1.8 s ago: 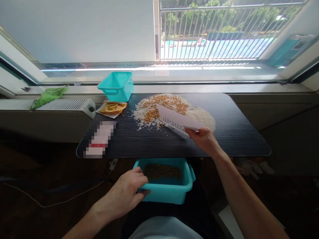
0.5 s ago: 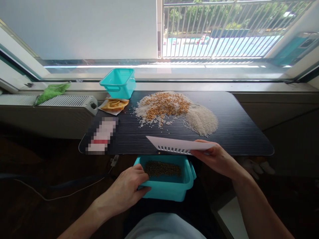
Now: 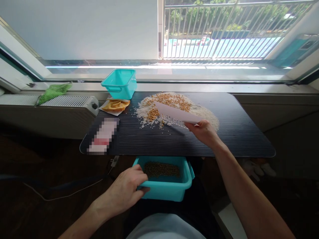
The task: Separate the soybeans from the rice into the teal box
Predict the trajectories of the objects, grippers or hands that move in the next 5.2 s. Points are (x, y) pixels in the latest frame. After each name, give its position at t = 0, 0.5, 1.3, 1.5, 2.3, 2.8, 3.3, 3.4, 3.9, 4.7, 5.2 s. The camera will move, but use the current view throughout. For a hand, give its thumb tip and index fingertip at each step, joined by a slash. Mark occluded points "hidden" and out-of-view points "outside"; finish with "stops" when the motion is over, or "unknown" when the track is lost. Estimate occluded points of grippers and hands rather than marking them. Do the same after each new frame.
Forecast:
white slotted plastic scraper: (177, 116) (180, 123) (176, 124) (173, 126) (165, 145) (159, 115) (159, 119) (160, 122) (164, 129) (158, 135) (156, 124)
teal plastic box with soybeans: (163, 178) (163, 177) (161, 177) (160, 177) (156, 176) (155, 176) (154, 175) (154, 175) (154, 175) (151, 175) (149, 175)
left hand: (144, 186)/(140, 193) (145, 184)/(140, 191) (142, 186)/(138, 192) (142, 186)/(137, 192) (140, 184)/(134, 190) (137, 185)/(132, 191) (136, 183)/(132, 189) (136, 183)/(131, 189) (138, 183)/(133, 189) (136, 185)/(130, 192) (133, 184)/(128, 191)
right hand: (186, 124)/(184, 125) (188, 131)/(185, 130) (183, 131)/(181, 130) (182, 132)/(180, 133) (176, 149)/(176, 151) (169, 120)/(169, 123) (170, 123)/(170, 125) (170, 125)/(170, 126) (175, 133)/(173, 134) (169, 140)/(167, 140) (167, 131)/(165, 131)

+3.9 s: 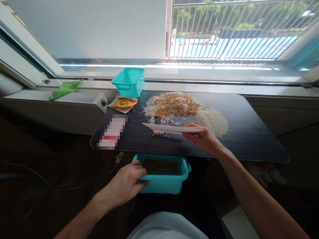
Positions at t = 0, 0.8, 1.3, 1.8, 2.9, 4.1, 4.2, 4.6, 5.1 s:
white slotted plastic scraper: (172, 129) (166, 134) (164, 123) (162, 131) (182, 128) (183, 130) (187, 132) (173, 131) (155, 133)
teal plastic box with soybeans: (161, 173) (158, 173) (156, 173) (155, 173) (163, 176) (163, 176) (163, 176) (158, 175) (143, 171)
left hand: (145, 180)/(140, 185) (142, 182)/(137, 188) (140, 180)/(136, 188) (138, 181)/(135, 188) (144, 184)/(140, 190) (146, 183)/(140, 188) (146, 183)/(140, 188) (141, 182)/(136, 189) (127, 180)/(123, 188)
right hand: (183, 132)/(181, 133) (177, 140)/(175, 140) (175, 131)/(173, 131) (171, 137)/(168, 137) (192, 137)/(190, 137) (192, 139)/(191, 139) (196, 141)/(192, 138) (182, 141)/(178, 138) (164, 139)/(162, 139)

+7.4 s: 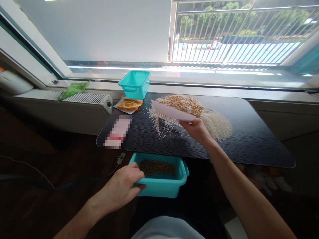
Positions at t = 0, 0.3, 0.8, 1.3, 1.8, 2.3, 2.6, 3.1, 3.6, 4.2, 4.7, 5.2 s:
white slotted plastic scraper: (172, 114) (167, 112) (166, 122) (182, 127) (181, 132) (167, 144) (183, 128) (175, 125) (171, 129) (163, 139) (164, 127) (153, 118)
teal plastic box with soybeans: (158, 175) (158, 175) (158, 174) (162, 175) (164, 176) (161, 175) (160, 174) (159, 174) (158, 174) (156, 174) (153, 172) (150, 171)
left hand: (139, 183)/(136, 189) (139, 183)/(136, 189) (139, 181)/(137, 187) (144, 182)/(140, 187) (147, 183)/(141, 188) (145, 182)/(139, 188) (143, 180)/(138, 186) (142, 180)/(137, 187) (142, 181)/(136, 186) (140, 182)/(134, 186) (137, 180)/(130, 186) (134, 179)/(130, 185)
right hand: (180, 121)/(178, 120) (175, 120)/(173, 118) (175, 127)/(174, 127) (190, 134)/(189, 136) (190, 140)/(188, 140) (178, 147)/(177, 149) (188, 138)/(184, 136) (183, 134)/(183, 139) (180, 138)/(180, 141) (174, 145)/(168, 143) (173, 135)/(171, 135) (165, 122)/(168, 127)

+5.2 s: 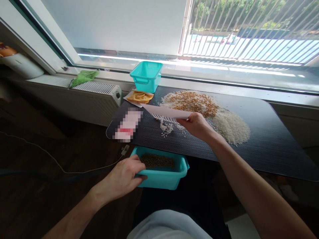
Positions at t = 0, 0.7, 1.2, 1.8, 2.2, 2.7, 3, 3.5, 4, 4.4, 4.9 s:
white slotted plastic scraper: (166, 114) (165, 136) (198, 123) (230, 122) (220, 122) (226, 131) (224, 142) (220, 160) (195, 142) (240, 145) (225, 147)
teal plastic box with soybeans: (159, 168) (161, 170) (174, 176) (198, 187) (210, 194) (204, 189) (199, 186) (190, 183) (184, 181) (195, 185) (201, 188)
left hand: (143, 174)/(139, 180) (147, 176)/(141, 182) (156, 180)/(153, 186) (177, 190)/(173, 195) (185, 194)/(181, 195) (181, 189)/(177, 191) (177, 187)/(172, 188) (169, 185)/(165, 187) (164, 183)/(159, 188) (174, 186)/(168, 190) (179, 188)/(174, 192)
right hand: (178, 119)/(180, 124) (178, 145)/(172, 146) (198, 134)/(195, 142) (230, 133)/(224, 139) (223, 133)/(218, 137) (234, 144)/(229, 146) (236, 155)/(232, 155) (236, 168)/(231, 170) (211, 148)/(207, 151) (252, 157)/(244, 157) (240, 155)/(233, 156)

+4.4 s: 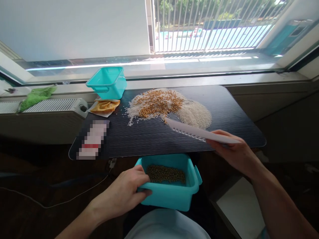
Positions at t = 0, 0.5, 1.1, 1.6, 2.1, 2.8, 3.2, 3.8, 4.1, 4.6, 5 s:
white slotted plastic scraper: (197, 132) (188, 137) (194, 121) (185, 119) (186, 124) (174, 125) (187, 122) (181, 120) (173, 128) (157, 131) (180, 127)
teal plastic box with soybeans: (167, 181) (173, 182) (170, 181) (168, 180) (168, 179) (166, 179) (166, 179) (166, 179) (166, 179) (158, 179) (165, 181)
left hand: (147, 189)/(140, 194) (152, 189)/(147, 194) (147, 190)/(142, 195) (147, 187)/(143, 194) (146, 188)/(143, 194) (146, 187)/(140, 193) (146, 187)/(140, 193) (146, 187)/(142, 193) (146, 187)/(141, 194) (137, 188)/(132, 196) (144, 190)/(138, 198)
right hand: (206, 141)/(204, 142) (199, 141)/(196, 143) (202, 128)/(201, 128) (197, 127)/(195, 127) (197, 129)/(196, 130) (184, 129)/(185, 131) (196, 130)/(194, 131) (191, 127)/(189, 128) (186, 133)/(184, 133) (171, 137)/(169, 136) (189, 134)/(187, 133)

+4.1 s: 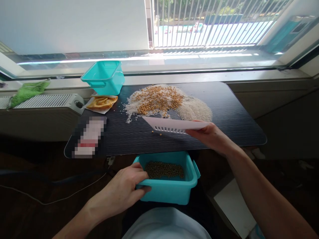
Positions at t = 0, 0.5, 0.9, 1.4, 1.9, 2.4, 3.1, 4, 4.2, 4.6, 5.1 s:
white slotted plastic scraper: (173, 125) (157, 128) (181, 124) (185, 118) (179, 121) (173, 129) (179, 111) (156, 144) (173, 133) (186, 110) (181, 110)
teal plastic box with soybeans: (166, 177) (157, 177) (164, 179) (170, 177) (167, 176) (167, 176) (164, 175) stops
left hand: (146, 185)/(140, 192) (136, 186)/(131, 195) (143, 189)/(137, 196) (149, 190)/(146, 198) (150, 188)/(146, 195) (152, 188)/(148, 193) (147, 187)/(144, 194) stops
right hand: (186, 130)/(184, 130) (171, 134)/(169, 134) (190, 131)/(187, 130) (195, 126)/(192, 124) (191, 127)/(188, 128) (185, 135)/(184, 135) (188, 120)/(187, 119) (171, 147)/(171, 147) (185, 136)/(184, 136) (193, 121)/(195, 128) (190, 119)/(187, 120)

